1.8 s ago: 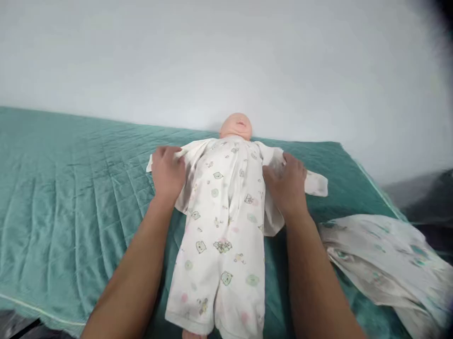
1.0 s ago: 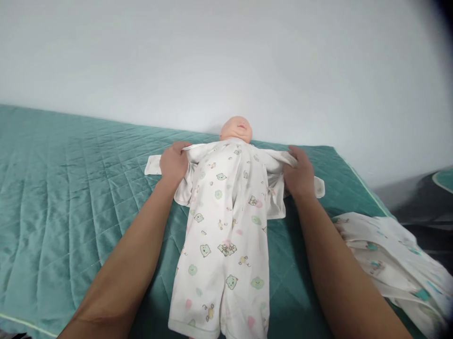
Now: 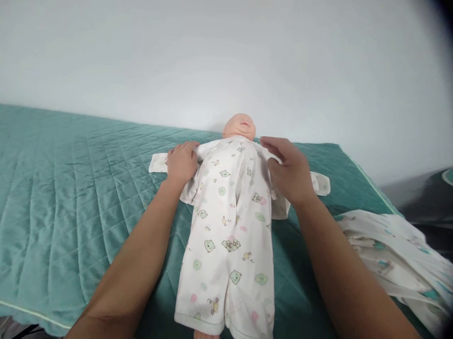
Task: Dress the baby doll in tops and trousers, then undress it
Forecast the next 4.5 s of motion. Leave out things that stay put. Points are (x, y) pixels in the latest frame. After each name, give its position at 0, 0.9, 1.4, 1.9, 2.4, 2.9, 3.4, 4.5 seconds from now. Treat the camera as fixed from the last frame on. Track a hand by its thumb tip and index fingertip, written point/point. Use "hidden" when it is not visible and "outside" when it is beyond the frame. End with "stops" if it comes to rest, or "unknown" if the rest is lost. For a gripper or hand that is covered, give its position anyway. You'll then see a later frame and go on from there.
baby doll: (235, 165) (247, 164) (252, 167) (240, 165) (240, 165) (235, 149) (229, 153) (215, 140)
white long-sleeved baby top: (277, 199) (198, 179) (203, 179) (196, 180) (279, 188) (276, 191) (274, 192) (268, 181)
left hand: (192, 151)/(199, 144) (183, 147)/(189, 141) (180, 155)/(187, 146) (188, 156)/(193, 146) (183, 162)/(184, 144) (273, 166)/(272, 163) (273, 164)/(271, 162) (265, 142)/(268, 140)
right hand: (273, 162)/(260, 139) (205, 153)/(204, 146) (212, 150)/(209, 142) (250, 132)/(244, 131) (292, 164)/(285, 156) (290, 160)/(288, 155) (288, 161)/(290, 161) (300, 159)/(300, 157)

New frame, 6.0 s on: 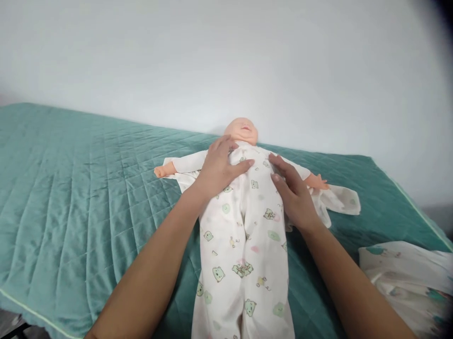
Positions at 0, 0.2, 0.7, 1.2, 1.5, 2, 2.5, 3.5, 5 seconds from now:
white printed baby trousers: (243, 245) (243, 245) (242, 247) (242, 252) (243, 256) (240, 263) (239, 263) (239, 263) (236, 276)
left hand: (250, 161)/(240, 149) (251, 161)/(240, 148) (250, 163)/(239, 151) (252, 166)/(243, 162) (248, 170)/(253, 173) (246, 173)/(248, 178) (216, 190)/(214, 193) (213, 197)/(211, 198) (211, 232)/(209, 233)
right hand: (270, 175)/(270, 158) (265, 179)/(266, 158) (262, 182)/(267, 157) (258, 186)/(270, 154) (258, 189)/(261, 166) (258, 189)/(267, 188) (269, 199)/(264, 204) (272, 221)/(274, 222) (266, 242)/(282, 250)

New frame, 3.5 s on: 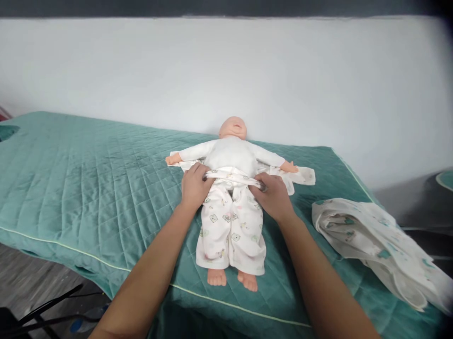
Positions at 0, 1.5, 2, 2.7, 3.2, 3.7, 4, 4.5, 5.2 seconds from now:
white printed baby trousers: (231, 218) (229, 225) (229, 210) (228, 203) (229, 205) (229, 207) (229, 208) (230, 211) (231, 215)
left hand: (211, 174)/(209, 175) (210, 194)/(209, 194) (214, 177)/(211, 176) (215, 178)/(214, 178) (218, 192)/(212, 188) (218, 192)/(211, 189) (218, 196)/(211, 198) (216, 207)/(210, 205) (217, 213)/(211, 215)
right hand: (252, 186)/(254, 186) (247, 196)/(258, 201) (247, 187)/(250, 185) (241, 184)/(249, 183) (242, 184)/(255, 191) (239, 191)/(253, 201) (238, 192)/(248, 199) (239, 200)/(247, 205) (239, 210)/(244, 209)

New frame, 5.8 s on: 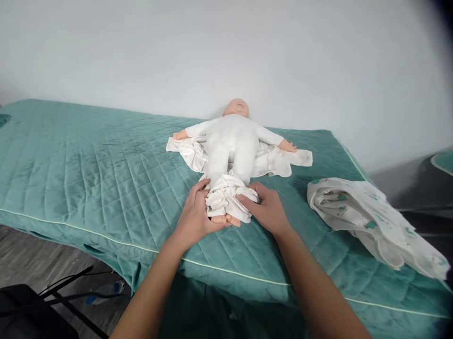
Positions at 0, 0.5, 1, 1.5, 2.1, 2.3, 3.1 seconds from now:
white printed baby trousers: (229, 198) (228, 199) (232, 203) (230, 227) (241, 259) (209, 234) hidden
left hand: (230, 224)/(214, 191) (229, 219)/(214, 194) (223, 214)/(214, 207) (215, 223)/(207, 231) (151, 283)/(174, 241) unknown
right hand: (238, 195)/(243, 199) (228, 225)/(237, 199) (237, 212)/(247, 199) (245, 238)/(247, 228) (292, 229)/(286, 226) (342, 86)/(358, 89) unknown

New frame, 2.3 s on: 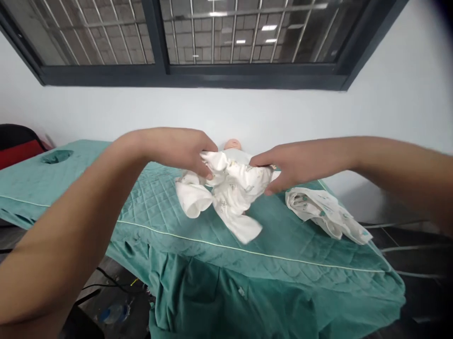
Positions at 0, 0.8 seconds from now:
white printed baby trousers: (229, 188) (254, 229)

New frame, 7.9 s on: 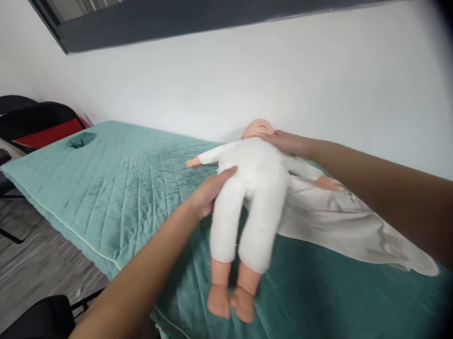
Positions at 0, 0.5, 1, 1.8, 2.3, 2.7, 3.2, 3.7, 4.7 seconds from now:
baby doll: (253, 174) (190, 164) (186, 170) stops
white long-sleeved baby top: (336, 222) (336, 222) (314, 217) (249, 320) outside outside hidden hidden hidden
white garment with teal print: outside outside outside outside outside outside outside outside (359, 269)
left hand: (237, 166)/(244, 175) (170, 158)/(173, 167) (288, 227)/(309, 199) outside outside outside outside outside (314, 248)/(309, 223)

